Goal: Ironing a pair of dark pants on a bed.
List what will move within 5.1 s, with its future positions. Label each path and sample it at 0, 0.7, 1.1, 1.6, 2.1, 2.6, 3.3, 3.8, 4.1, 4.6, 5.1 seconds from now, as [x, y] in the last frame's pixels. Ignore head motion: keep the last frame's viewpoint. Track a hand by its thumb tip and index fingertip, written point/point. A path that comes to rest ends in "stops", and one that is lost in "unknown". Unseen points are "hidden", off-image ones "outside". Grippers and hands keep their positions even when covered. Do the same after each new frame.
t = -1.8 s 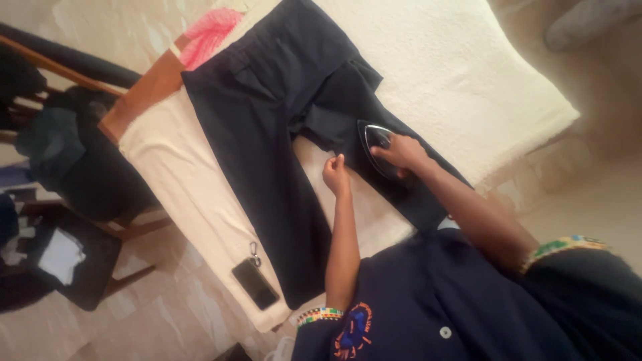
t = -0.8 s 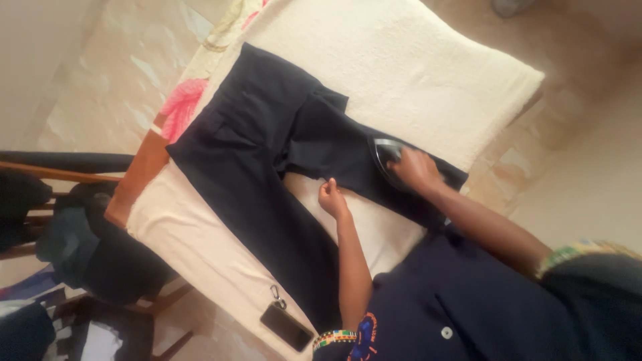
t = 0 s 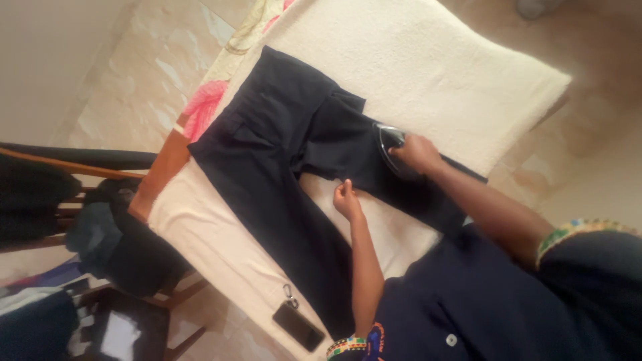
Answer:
black and silver clothes iron: [399, 152] [382, 160] [399, 207] [407, 203] [428, 179] [454, 185] [402, 169] [394, 170] [393, 174] [389, 191] [422, 162]
left hand: [348, 181]/[349, 186] [347, 179]/[348, 183] [345, 181]/[348, 185] [344, 180]/[345, 183] [344, 179]/[346, 182] [342, 175]/[344, 177] [342, 172]/[345, 178] [341, 170]/[343, 174] [342, 171]/[344, 175] [346, 175]/[348, 184] [335, 174]/[338, 181]
right hand: [392, 155]/[409, 157] [373, 163]/[391, 169] [390, 214]/[402, 208] [401, 208]/[415, 202] [421, 189]/[434, 185] [447, 189]/[463, 192] [395, 169]/[413, 172] [380, 165]/[396, 179] [381, 159]/[390, 183] [375, 194]/[390, 199] [409, 164]/[426, 171]

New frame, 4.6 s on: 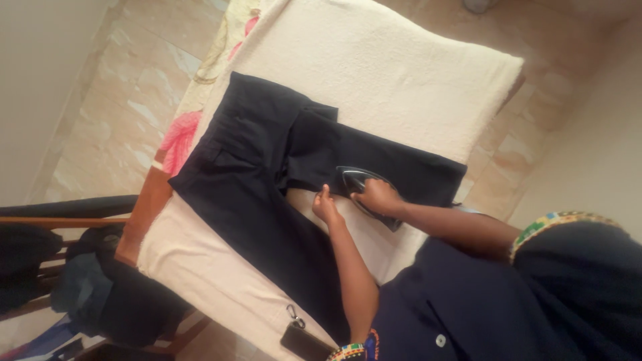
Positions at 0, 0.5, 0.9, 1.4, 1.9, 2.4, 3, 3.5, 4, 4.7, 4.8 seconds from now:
black and silver clothes iron: [365, 191] [391, 158] [419, 186] [409, 197] [414, 184] [428, 201] [406, 265] [308, 238] [265, 221] [234, 213] [233, 210]
left hand: [325, 184]/[329, 192] [315, 185]/[319, 191] [314, 184]/[318, 189] [347, 201]/[341, 201] [402, 237]/[397, 238] [392, 290]/[388, 289] [335, 326]/[333, 320] [272, 263]/[270, 260] [233, 181]/[236, 178] [251, 143]/[252, 144] [252, 137]/[250, 138]
right hand: [352, 195]/[368, 198] [380, 162]/[398, 166] [412, 187]/[425, 182] [406, 205]/[410, 193] [402, 189]/[416, 180] [417, 201]/[437, 199] [395, 261]/[422, 266] [297, 244]/[318, 240] [254, 224]/[273, 219] [223, 218]/[240, 213] [222, 216]/[240, 212]

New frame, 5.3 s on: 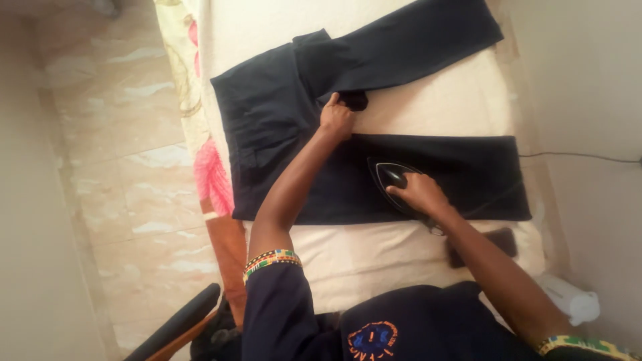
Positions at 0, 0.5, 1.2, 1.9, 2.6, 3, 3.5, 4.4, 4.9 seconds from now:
black and silver clothes iron: [400, 187] [389, 192] [380, 162] [371, 154] [347, 165] [337, 159] [301, 159] [310, 186] [284, 185]
left hand: [347, 127]/[345, 123] [347, 117]/[342, 122] [333, 109]/[332, 103] [326, 119]/[325, 117] [288, 172]/[278, 169] [273, 161]/[260, 165] [263, 156]/[262, 159] [255, 163]/[249, 164] [236, 213]/[230, 221]
right hand: [388, 193]/[404, 189] [381, 199]/[394, 191] [364, 159]/[384, 158] [357, 154]/[374, 153] [343, 174]/[354, 164] [331, 171]/[340, 160] [294, 170]/[307, 158] [307, 199]/[321, 191] [278, 198]/[295, 189]

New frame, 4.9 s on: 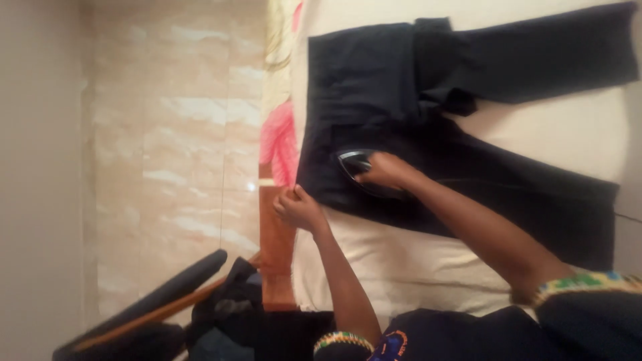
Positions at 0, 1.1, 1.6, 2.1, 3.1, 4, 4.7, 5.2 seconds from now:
black and silver clothes iron: [365, 171] [358, 191] [373, 194] [402, 206] [396, 180] [455, 186] [521, 204] [519, 198]
left hand: [301, 186]/[292, 192] [328, 187]/[316, 191] [329, 188]/[321, 186] [318, 187]/[318, 186] [328, 178]/[323, 175] [403, 179]/[401, 171] [473, 132]/[473, 130] [462, 125]/[455, 129]
right hand: [357, 184]/[373, 179] [356, 199]/[370, 192] [362, 199]/[375, 188] [394, 218]/[405, 207] [385, 189]/[398, 186] [441, 188]/[455, 190] [515, 202]/[524, 206] [516, 202]/[525, 207]

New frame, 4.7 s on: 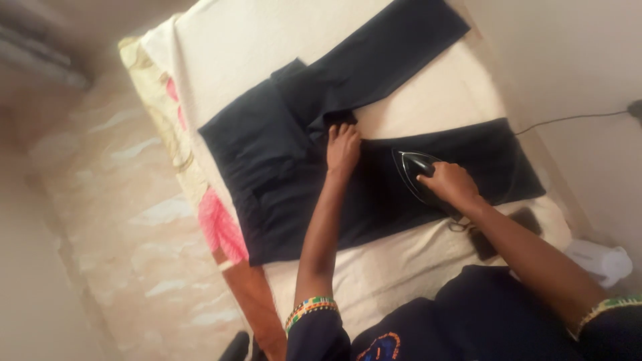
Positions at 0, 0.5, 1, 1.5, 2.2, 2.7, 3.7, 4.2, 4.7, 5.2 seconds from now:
black and silver clothes iron: [424, 178] [423, 173] [420, 186] [422, 181] [422, 196] [452, 202] [439, 182] [422, 188] [412, 168] [399, 171]
left hand: [358, 139]/[358, 138] [348, 138]/[347, 143] [346, 141]/[345, 145] [340, 151]/[338, 156] [371, 163]/[367, 163] [389, 167]/[384, 168] [373, 162]/[370, 162] [372, 156]/[369, 159] [367, 151]/[367, 151] [331, 249]/[328, 254]
right hand: [417, 180]/[429, 177] [420, 179]/[433, 176] [417, 192]/[431, 191] [412, 181]/[428, 181] [417, 207]/[427, 199] [451, 215]/[458, 206] [440, 198]/[448, 188] [420, 202]/[426, 190] [415, 178]/[426, 169] [393, 178]/[406, 167]

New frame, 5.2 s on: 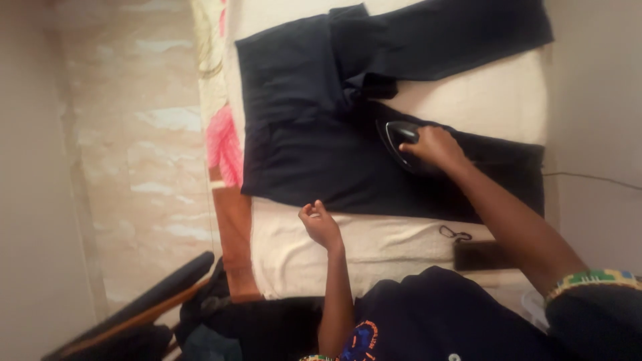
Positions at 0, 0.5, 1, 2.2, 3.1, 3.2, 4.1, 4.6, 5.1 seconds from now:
black and silver clothes iron: [409, 146] [363, 194] [331, 212] [323, 182] [463, 194] [477, 181] [441, 170] [411, 156] [451, 144]
left hand: [316, 201]/[312, 205] [308, 211]/[313, 219] [297, 211]/[300, 217] [286, 201]/[268, 200] [378, 195]/[372, 188] [390, 194]/[384, 187] [406, 211]/[403, 208] [397, 189]/[389, 186] [387, 98]/[390, 91]
right hand: [401, 151]/[417, 146] [354, 200]/[371, 193] [320, 222]/[338, 218] [316, 195]/[330, 189] [460, 198]/[473, 196] [470, 184]/[485, 183] [437, 176]/[449, 166] [409, 167]/[414, 154] [438, 156]/[447, 145]

